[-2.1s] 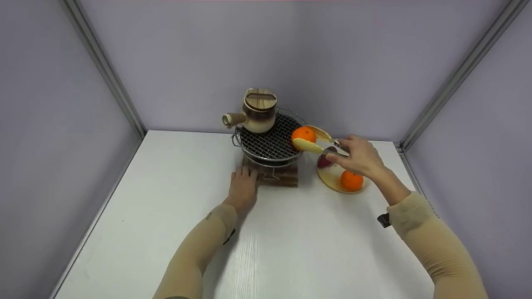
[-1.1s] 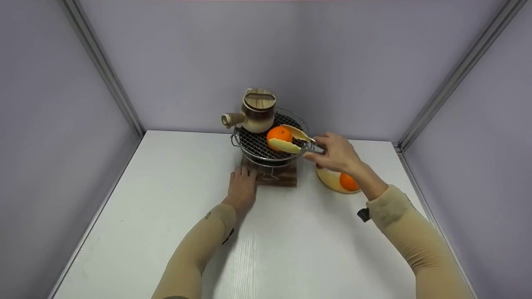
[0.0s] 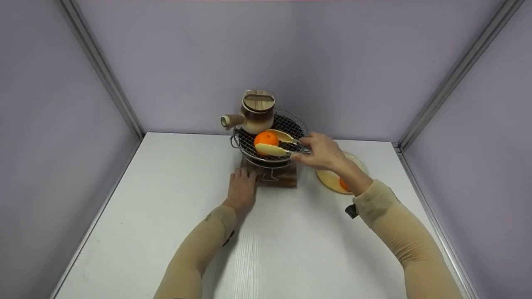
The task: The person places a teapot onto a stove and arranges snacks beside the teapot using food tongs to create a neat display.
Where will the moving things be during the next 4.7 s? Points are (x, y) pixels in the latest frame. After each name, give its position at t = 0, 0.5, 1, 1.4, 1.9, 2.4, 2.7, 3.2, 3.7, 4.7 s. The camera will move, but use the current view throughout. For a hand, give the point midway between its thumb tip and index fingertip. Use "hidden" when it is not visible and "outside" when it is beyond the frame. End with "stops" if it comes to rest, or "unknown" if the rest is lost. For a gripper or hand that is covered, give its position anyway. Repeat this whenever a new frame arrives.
metal food tongs with yellow tips: (288, 146) (287, 147) (287, 147) (289, 147) (293, 145) (300, 144) (305, 143) (311, 144) (319, 147) (336, 154)
right hand: (294, 149) (293, 150) (294, 150) (295, 150) (299, 149) (306, 148) (311, 147) (316, 150) (323, 152) (340, 160)

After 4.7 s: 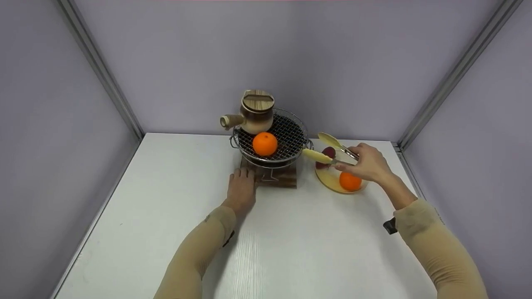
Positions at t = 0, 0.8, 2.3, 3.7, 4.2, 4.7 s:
metal food tongs with yellow tips: (336, 154) (350, 160) (362, 173) (370, 185) stops
right hand: (339, 160) (355, 165) (366, 178) (375, 189) stops

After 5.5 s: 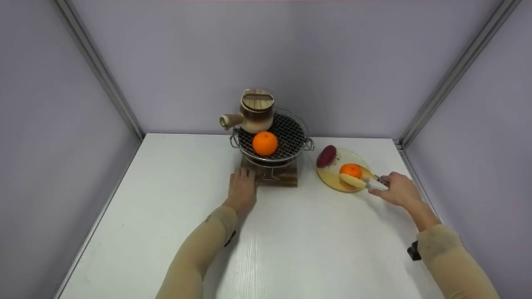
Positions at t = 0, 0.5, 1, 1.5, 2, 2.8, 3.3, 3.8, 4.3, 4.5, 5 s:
metal food tongs with yellow tips: (369, 180) (367, 176) (365, 172) (362, 164) (359, 155) (357, 145) (355, 138) (352, 133) (345, 131) (341, 130) (333, 128)
orange tangerine: (350, 174) (348, 169) (345, 164) (342, 157) (339, 148) (336, 137) (335, 131) (331, 127) (325, 126) (321, 124) (312, 121)
right hand: (373, 185) (372, 181) (369, 175) (367, 167) (364, 158) (361, 148) (360, 142) (356, 138) (349, 137) (345, 136) (335, 133)

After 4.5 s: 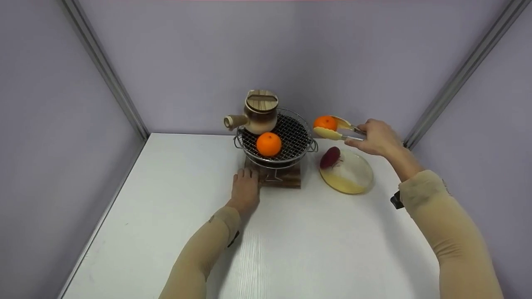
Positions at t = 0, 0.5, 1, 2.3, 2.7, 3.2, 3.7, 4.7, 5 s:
metal food tongs with yellow tips: (346, 131) (337, 129) (331, 128) (317, 119) (314, 117) (311, 118) stops
orange tangerine: (325, 125) (316, 123) (311, 121) (298, 113) (295, 111) (293, 112) stops
right hand: (350, 138) (339, 134) (333, 133) (319, 127) (315, 125) (311, 124) stops

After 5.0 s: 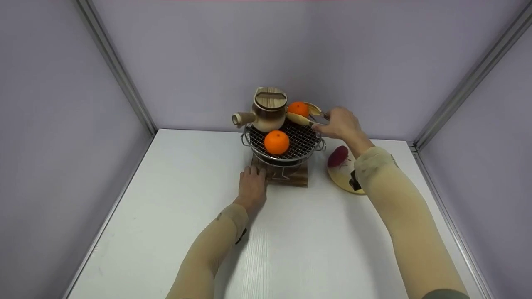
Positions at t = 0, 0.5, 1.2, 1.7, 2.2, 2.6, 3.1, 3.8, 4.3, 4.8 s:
metal food tongs with yellow tips: (316, 118) (317, 117) (322, 114) (330, 115) (334, 116) (340, 118) (348, 124) (358, 137) (359, 146) (357, 157)
right hand: (318, 124) (319, 125) (324, 122) (331, 124) (335, 123) (341, 123) (349, 131) (358, 145) (359, 153) (358, 163)

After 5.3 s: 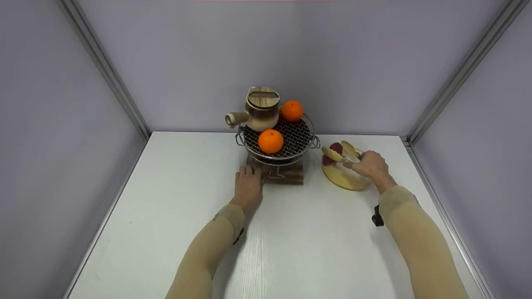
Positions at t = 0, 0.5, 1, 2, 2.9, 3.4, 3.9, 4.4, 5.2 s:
metal food tongs with yellow tips: (349, 157) (349, 157) (350, 156) (349, 159) (352, 161) (354, 158) (357, 154) (358, 149) (358, 143)
purple sweet potato: (332, 154) (332, 154) (333, 154) (333, 154) (336, 156) (338, 153) (339, 149) (340, 143) (339, 136)
right hand: (351, 163) (350, 164) (352, 161) (352, 168) (355, 168) (358, 162) (360, 159) (361, 154) (361, 146)

